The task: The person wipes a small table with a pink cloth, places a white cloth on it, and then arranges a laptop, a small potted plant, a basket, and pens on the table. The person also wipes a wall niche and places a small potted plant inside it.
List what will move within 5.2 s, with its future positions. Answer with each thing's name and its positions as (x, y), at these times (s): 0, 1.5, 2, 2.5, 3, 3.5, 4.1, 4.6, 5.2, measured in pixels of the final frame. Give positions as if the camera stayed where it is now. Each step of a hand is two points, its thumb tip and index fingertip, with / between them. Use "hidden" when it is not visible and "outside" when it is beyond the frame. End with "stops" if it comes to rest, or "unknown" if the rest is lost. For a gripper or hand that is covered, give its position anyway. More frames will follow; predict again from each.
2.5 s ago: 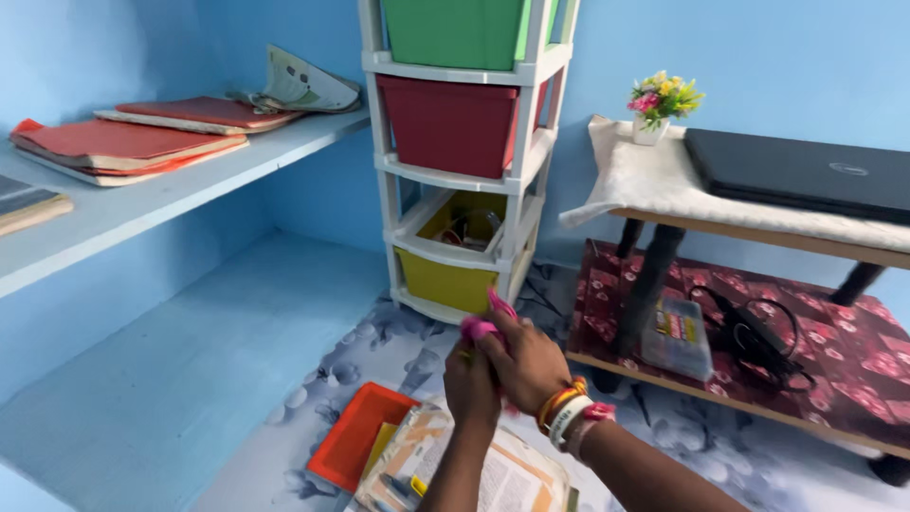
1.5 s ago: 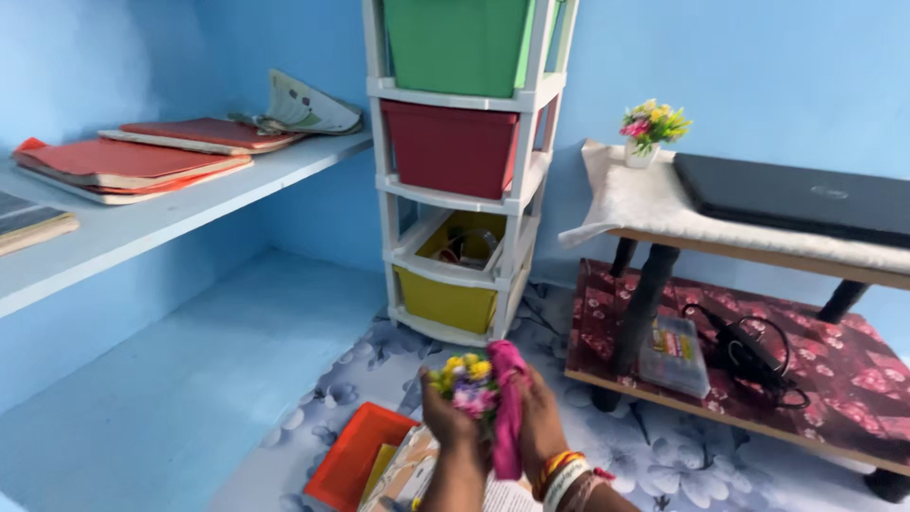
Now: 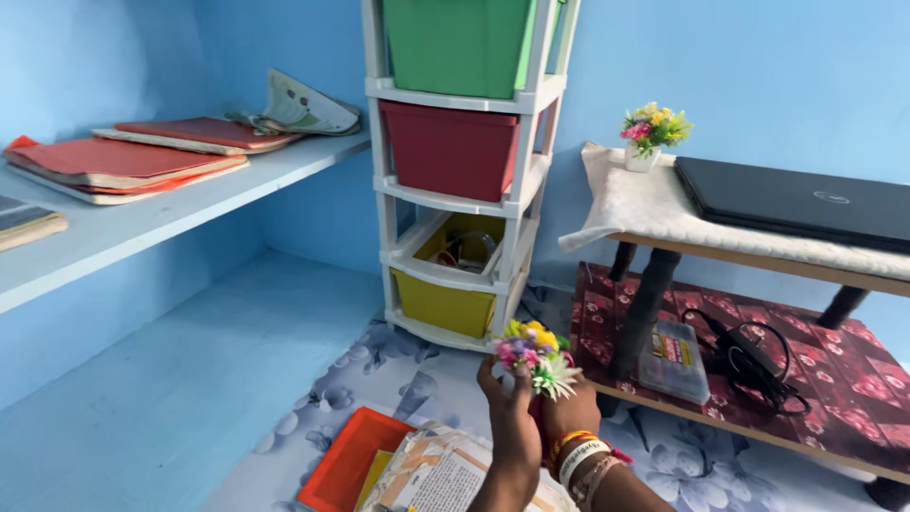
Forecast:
small potted plant with yellow flowers: (533, 361) (491, 366) (497, 374) (506, 352) (495, 341) (479, 346) (481, 341) (513, 350) (674, 269)
pink cloth: (537, 408) (528, 412) (509, 429) (527, 419) (517, 402) (528, 399) (518, 387) (545, 397) (699, 341)
left hand: (511, 368)/(496, 354) (468, 358)/(481, 351) (464, 367)/(472, 357) (526, 364)/(503, 333) (495, 358)/(491, 335) (486, 356)/(468, 338) (491, 357)/(478, 339) (524, 368)/(495, 344) (701, 298)/(663, 266)
right hand: (552, 374)/(554, 375) (550, 362)/(546, 361) (526, 378)/(521, 372) (533, 362)/(528, 357) (528, 349)/(516, 339) (523, 356)/(525, 343) (528, 369)/(525, 373) (554, 368)/(545, 383) (700, 291)/(688, 300)

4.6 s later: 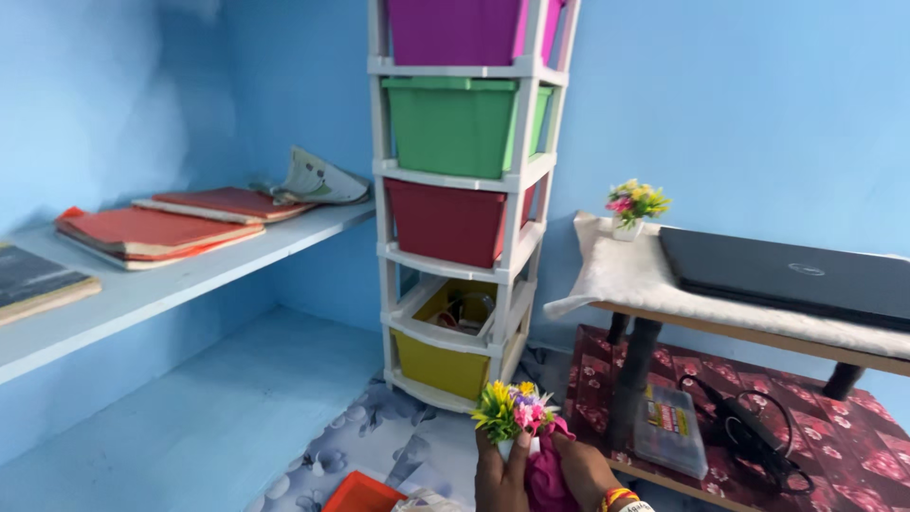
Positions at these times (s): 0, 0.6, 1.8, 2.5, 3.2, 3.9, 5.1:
small potted plant with yellow flowers: (512, 415) (728, 346) outside outside outside outside outside
pink cloth: (547, 466) (698, 412) outside outside outside outside (784, 270)
left hand: (522, 434)/(495, 409) (682, 369)/(648, 336) outside/(904, 233) outside/(900, 269) outside/(896, 262) outside/(897, 248) (703, 315)/(697, 285)
right hand: (557, 435)/(548, 452) (692, 361)/(681, 369) outside outside outside outside (769, 268)/(772, 240)

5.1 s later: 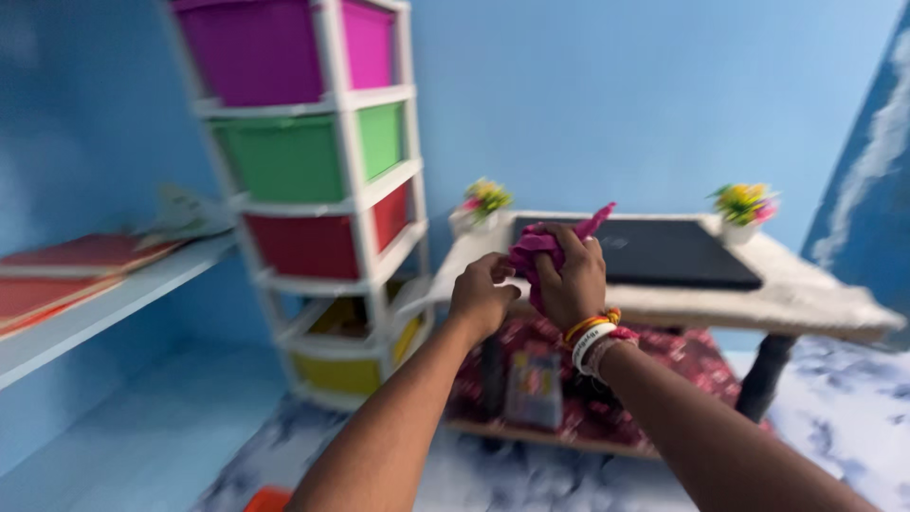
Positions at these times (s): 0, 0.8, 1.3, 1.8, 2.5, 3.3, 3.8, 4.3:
pink cloth: (540, 253) (347, 509) outside outside stops
white perforated basket: hidden hidden hidden outside outside (453, 455) (471, 385) (472, 216)
left hand: (515, 291)/(512, 267) (339, 473)/(342, 450) (332, 483)/(337, 463) (417, 496)/(422, 445) outside/(495, 504) (465, 495)/(432, 430) (468, 418)/(445, 358) (470, 229)/(448, 189)
right hand: (537, 251)/(540, 229) (341, 479)/(340, 451) outside/(343, 464) (429, 482)/(425, 456) outside (462, 499)/(483, 424) (486, 425)/(501, 360) (484, 237)/(501, 194)

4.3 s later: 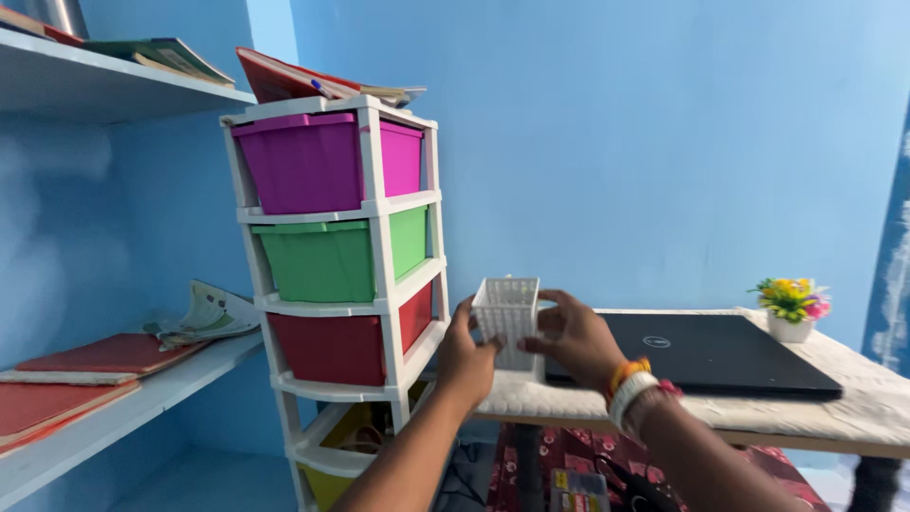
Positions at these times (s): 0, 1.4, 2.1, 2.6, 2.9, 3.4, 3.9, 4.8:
left hand: (504, 335)/(480, 294) (502, 358)/(492, 345) (504, 352)/(492, 339) (501, 340)/(483, 316) (407, 418)/(408, 401) outside outside outside
right hand: (520, 344)/(534, 299) (525, 358)/(538, 354) (527, 354)/(539, 350) (525, 335)/(554, 294) (515, 345)/(522, 323) outside outside outside

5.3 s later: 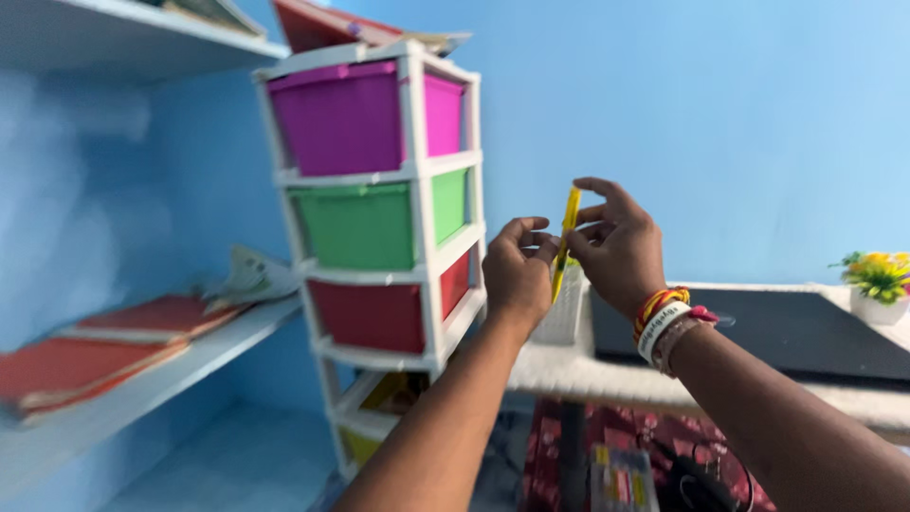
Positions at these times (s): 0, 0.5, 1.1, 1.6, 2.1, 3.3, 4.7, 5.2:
yellow pen: (566, 242) (576, 233) (584, 261) (580, 264) (588, 260) stops
clear pen with dark blue cap: hidden hidden hidden hidden hidden hidden (537, 280) (610, 202)
left hand: (555, 241)/(546, 226) (557, 264)/(558, 251) (564, 296)/(558, 275) (558, 305)/(561, 280) (554, 301)/(544, 268) outside (520, 324)/(512, 312) (549, 265)/(547, 248)
right hand: (570, 235)/(581, 186) (576, 236)/(576, 199) (583, 265)/(585, 244) (574, 269)/(577, 251) (586, 264)/(593, 241) outside (530, 281)/(529, 273) (599, 205)/(620, 168)

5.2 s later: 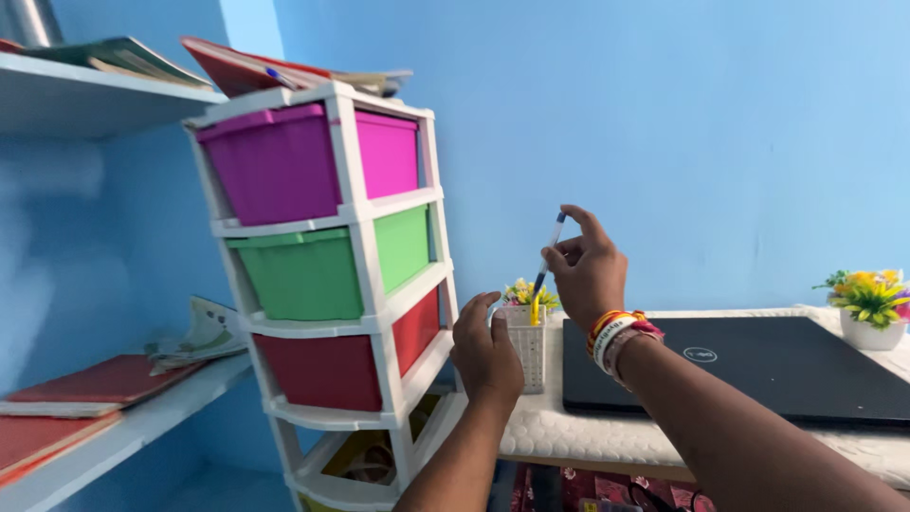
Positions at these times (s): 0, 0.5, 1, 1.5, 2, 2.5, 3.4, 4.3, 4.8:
white perforated basket: (525, 348) (528, 358) (527, 358) (518, 357) (518, 357) (518, 357) (518, 357) (541, 345) (537, 322)
clear pen with dark blue cap: (550, 250) (527, 290) (508, 312) stops
light blue pen: hidden hidden hidden hidden hidden hidden outside (564, 253) (547, 283)
left hand: (500, 315)/(498, 296) (508, 339)/(505, 312) (506, 345)/(508, 317) (489, 361)/(484, 325) outside outside outside (532, 319)/(528, 289) (537, 333)/(535, 310)
right hand: (546, 250)/(566, 209) (521, 294)/(519, 266) (520, 300)/(515, 280) (531, 323)/(528, 311) outside outside outside (571, 240)/(581, 209) (550, 293)/(543, 268)

